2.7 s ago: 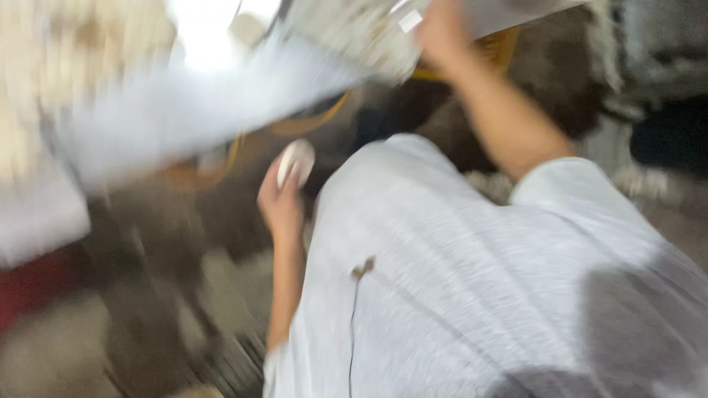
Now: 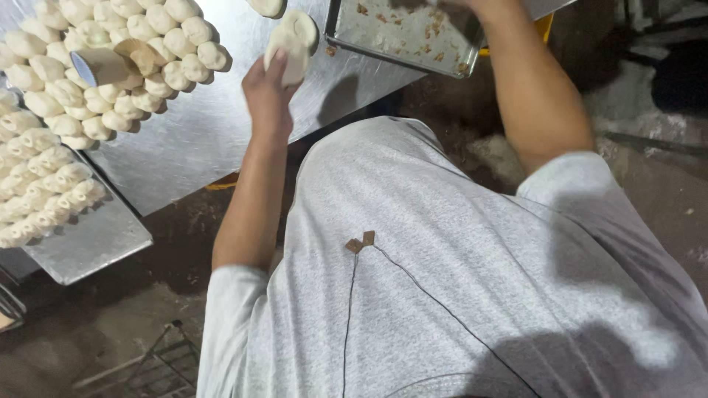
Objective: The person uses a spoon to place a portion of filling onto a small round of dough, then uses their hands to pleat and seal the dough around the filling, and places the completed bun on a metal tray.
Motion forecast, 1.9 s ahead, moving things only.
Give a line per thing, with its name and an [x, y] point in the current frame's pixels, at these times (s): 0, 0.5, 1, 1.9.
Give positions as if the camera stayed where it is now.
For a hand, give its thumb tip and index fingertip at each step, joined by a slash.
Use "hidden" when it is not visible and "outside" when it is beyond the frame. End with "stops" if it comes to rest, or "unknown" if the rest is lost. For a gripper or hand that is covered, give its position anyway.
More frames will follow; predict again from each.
dough round shaped into a filled bun: [284, 57] [349, 17] [322, 24] [303, 63]
metal spoon: hidden [372, 6] [416, 4] [408, 67]
left hand: [280, 54]/[286, 51] outside [320, 17]/outside [302, 65]/[307, 37]

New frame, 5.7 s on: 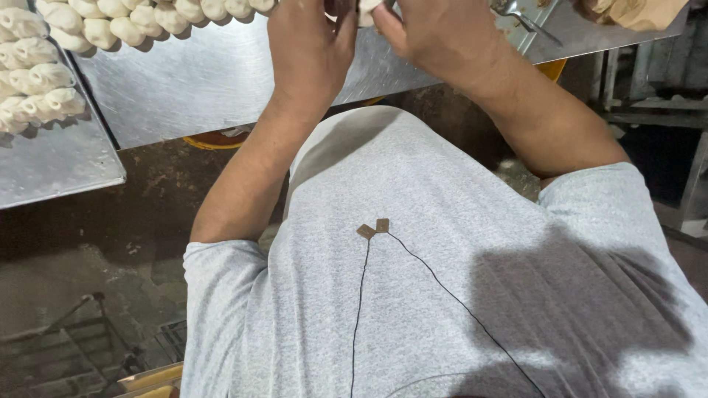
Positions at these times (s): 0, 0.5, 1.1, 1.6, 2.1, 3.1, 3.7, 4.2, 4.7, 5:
dough round shaped into a filled bun: [368, 10] [359, 20] [344, 16] [342, 20] [341, 27] [328, 36] [308, 53] [299, 51] [303, 71] [269, 51]
left hand: outside [349, 1]/outside [305, 1]/outside outside [319, 8]/[313, 11] [351, 60]/outside [315, 65]/[290, 9] [317, 63]/[277, 20] [318, 144]/[271, 38] [290, 66]/[252, 24]

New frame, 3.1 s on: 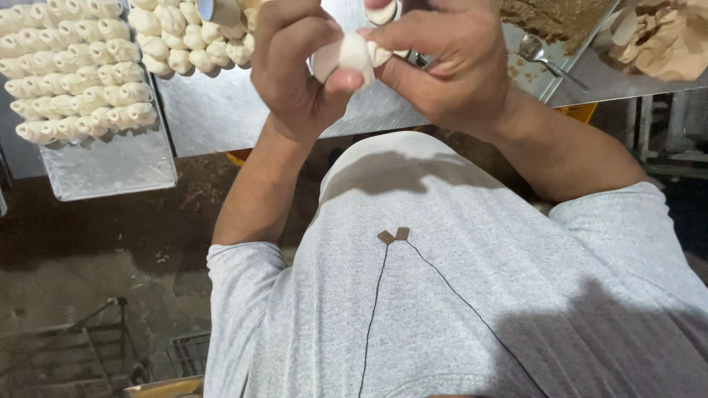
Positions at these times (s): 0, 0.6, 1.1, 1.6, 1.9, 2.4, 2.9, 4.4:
dough round shaped into a filled bun: [346, 60] [329, 73] [321, 71] [323, 86] [295, 69] [304, 79] [317, 105] [418, 102]
left hand: [365, 79]/[329, 29] [334, 81]/[315, 37] [336, 80]/[304, 45] [332, 148]/[298, 58] [313, 81]/[283, 47] [327, 143]/[278, 61] [272, 93]/[307, 80] [299, 72]/[297, 70]
right hand: [371, 60]/[365, 44] [358, 69]/[352, 40] [356, 66]/[348, 53] [342, 76]/[345, 64] [325, 64]/[320, 48] [317, 75]/[315, 39] [327, 101]/[320, 89] [432, 105]/[431, 94]

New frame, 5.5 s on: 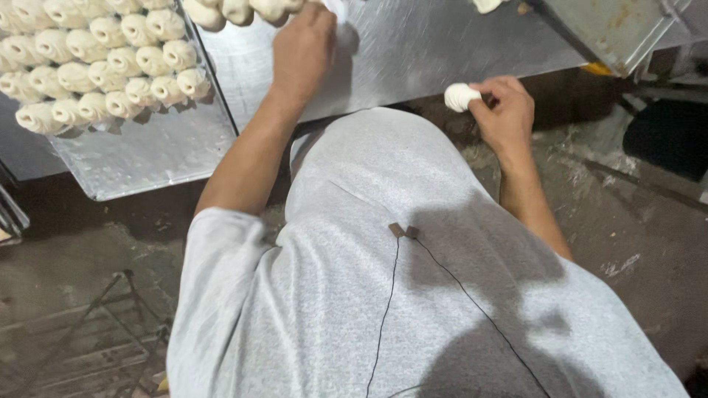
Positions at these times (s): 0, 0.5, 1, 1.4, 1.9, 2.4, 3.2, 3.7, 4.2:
dough round shaped into a filled bun: [460, 97] [433, 80] [399, 59] [369, 39] [310, 71] [236, 121] [177, 102] [115, 127] [115, 127]
dough round shaped into a filled bun: [487, 4] [487, 4] [487, 4] [487, 4] [487, 4] [487, 4] hidden hidden [346, 51]
left hand: [325, 24]/[324, 13] [284, 77]/[277, 61] [321, 54]/[326, 38] [348, 15]/[364, 15] [317, 34]/[329, 37] [288, 105]/[261, 87] [222, 98]/[193, 87] [186, 135]/[161, 122] [222, 127]/[207, 113]

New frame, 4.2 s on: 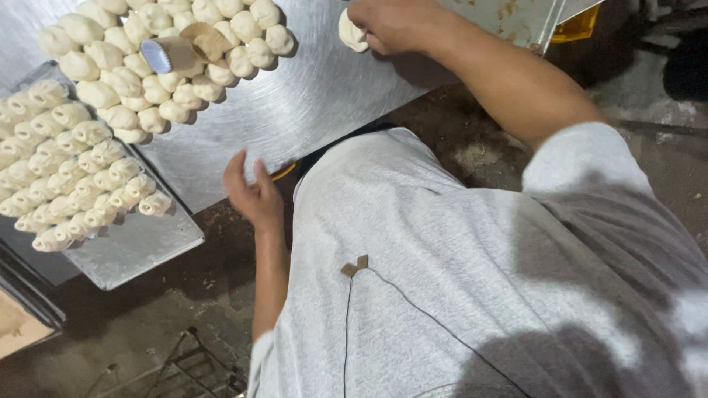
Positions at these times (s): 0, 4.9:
dough round shaped into a filled bun: [354, 30] [486, 31]
left hand: [258, 159]/[240, 150] [464, 35]/[460, 6]
right hand: [364, 33]/[363, 21] [527, 29]/[529, 3]

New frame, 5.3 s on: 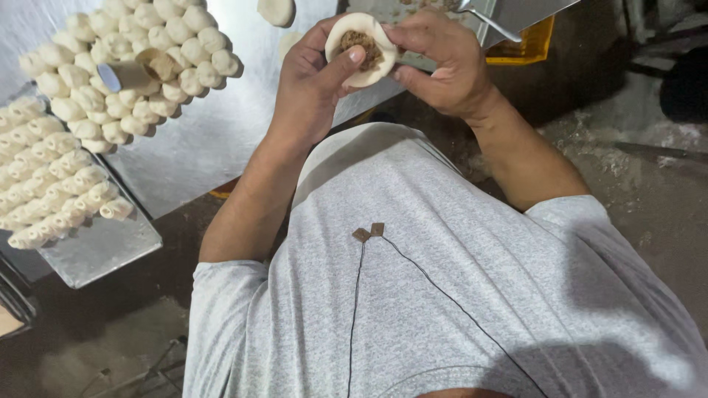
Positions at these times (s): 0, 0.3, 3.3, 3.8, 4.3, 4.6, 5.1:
dough round shaped into a filled bun: [361, 50] [345, 58] [321, 51] [324, 51] [328, 51] [330, 51] [302, 54]
left hand: [360, 49]/[364, 22] [346, 58]/[346, 21] [309, 47]/[301, 42] unknown
right hand: [394, 74]/[386, 33] [375, 70]/[373, 47] unknown

